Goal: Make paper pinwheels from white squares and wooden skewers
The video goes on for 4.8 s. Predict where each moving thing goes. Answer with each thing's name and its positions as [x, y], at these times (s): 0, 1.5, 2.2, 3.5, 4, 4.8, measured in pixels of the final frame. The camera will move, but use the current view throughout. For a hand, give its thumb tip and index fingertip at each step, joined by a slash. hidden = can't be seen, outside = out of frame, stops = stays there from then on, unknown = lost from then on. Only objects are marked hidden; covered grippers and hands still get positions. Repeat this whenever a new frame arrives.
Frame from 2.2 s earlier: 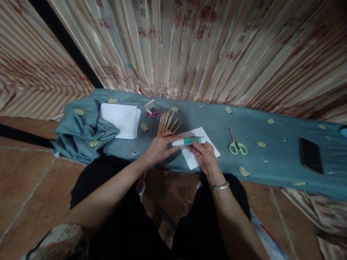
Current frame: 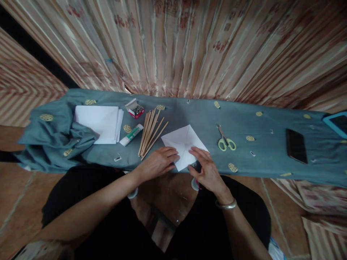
left hand: [175, 168]/[179, 160] [178, 153]/[178, 154] [178, 152]/[176, 154] [178, 152]/[176, 154] [178, 152]/[176, 154] [180, 156]/[183, 156]
right hand: [190, 165]/[188, 151] [186, 152]/[185, 154] [189, 155]/[184, 152] [189, 156]/[182, 150] [188, 155]/[182, 147] [186, 156]/[181, 147]

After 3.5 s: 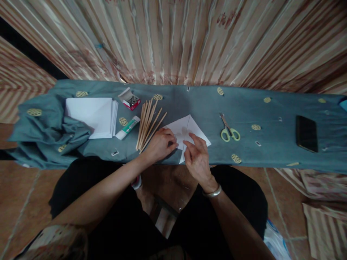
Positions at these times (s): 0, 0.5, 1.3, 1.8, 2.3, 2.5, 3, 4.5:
left hand: [178, 145]/[175, 147] [178, 144]/[176, 146] [180, 149]/[182, 148] [180, 148]/[182, 148] [176, 145]/[182, 144] [186, 162]/[188, 155] [186, 157]/[186, 155] [184, 157]/[189, 153]
right hand: [189, 149]/[182, 142] [188, 148]/[181, 139] [186, 148]/[180, 139] [202, 139]/[201, 128] [204, 146]/[207, 137] [208, 147]/[208, 137] [204, 152]/[197, 145] [190, 146]/[189, 147]

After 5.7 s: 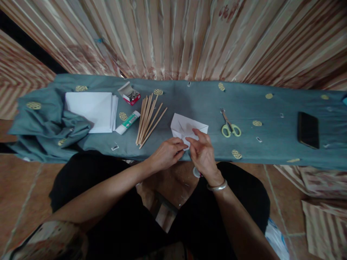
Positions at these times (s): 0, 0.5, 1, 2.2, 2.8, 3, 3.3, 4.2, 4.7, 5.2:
left hand: [184, 151]/[189, 151] [185, 151]/[190, 150] [185, 151]/[189, 152] [176, 144]/[180, 144] [179, 142]/[183, 138] [185, 152]/[186, 148] [183, 148]/[182, 148] [179, 145]/[181, 145] [177, 144]/[181, 144] [181, 156]/[188, 149]
right hand: [191, 145]/[185, 139] [191, 144]/[184, 139] [191, 145]/[182, 138] [203, 131]/[203, 124] [207, 133]/[203, 130] [204, 135]/[197, 130] [206, 138]/[197, 130] [197, 152]/[197, 146] [199, 148]/[196, 147] [196, 143]/[191, 144]

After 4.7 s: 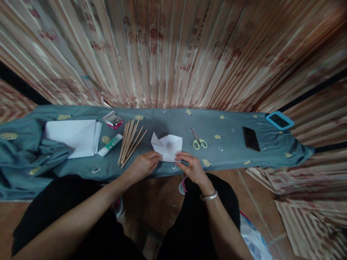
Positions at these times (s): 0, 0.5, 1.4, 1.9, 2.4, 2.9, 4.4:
left hand: [158, 161]/[162, 160] [162, 171]/[168, 164] [164, 168]/[168, 164] stops
right hand: [177, 162]/[174, 161] [173, 158]/[170, 159] [168, 154]/[168, 155] [168, 154]/[168, 154] [168, 154]/[168, 154] [169, 154]/[168, 154] [170, 159]/[163, 153]

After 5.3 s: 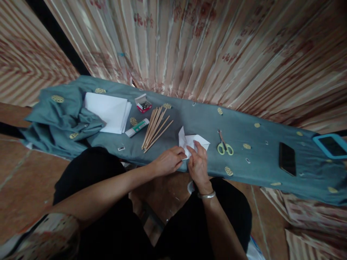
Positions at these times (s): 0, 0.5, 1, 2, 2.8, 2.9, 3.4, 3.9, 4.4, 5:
left hand: [183, 162]/[186, 161] [182, 161]/[187, 160] [179, 152]/[182, 152] [185, 164]/[184, 163] [183, 163]/[182, 163] [183, 163]/[182, 163] [183, 163]/[181, 164] [184, 166]/[186, 163] [185, 165]/[188, 162] [184, 165]/[193, 159]
right hand: [191, 155]/[186, 146] [204, 146]/[205, 134] [207, 146]/[206, 141] [206, 155]/[205, 149] [204, 164]/[200, 156] [205, 162]/[200, 157] [197, 160]/[195, 157] [194, 155]/[193, 155] stops

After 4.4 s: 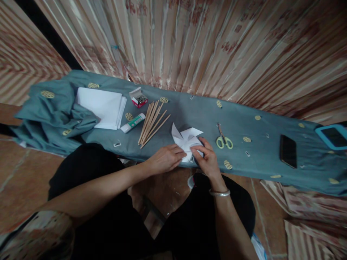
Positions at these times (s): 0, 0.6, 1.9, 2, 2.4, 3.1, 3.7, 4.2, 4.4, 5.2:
white paper square (pinwheel): [187, 142] [188, 142] [187, 142] [187, 142] [187, 141] [187, 142] [185, 140] [186, 140] [184, 140] [179, 137]
left hand: [183, 160]/[186, 157] [182, 160]/[191, 154] [184, 155]/[188, 156] [184, 156]/[187, 156] [184, 155]/[188, 156] [182, 156]/[186, 158] [174, 146]/[176, 136] [183, 143]/[183, 137] [184, 142]/[184, 137] [183, 141]/[182, 138]
right hand: [193, 150]/[190, 150] [193, 152]/[192, 152] [195, 152]/[187, 146] [193, 152]/[187, 145] [192, 153]/[185, 143] [189, 154]/[183, 142] [189, 152]/[185, 143] [189, 150]/[184, 143] [188, 151]/[182, 144] [171, 160]/[179, 139]

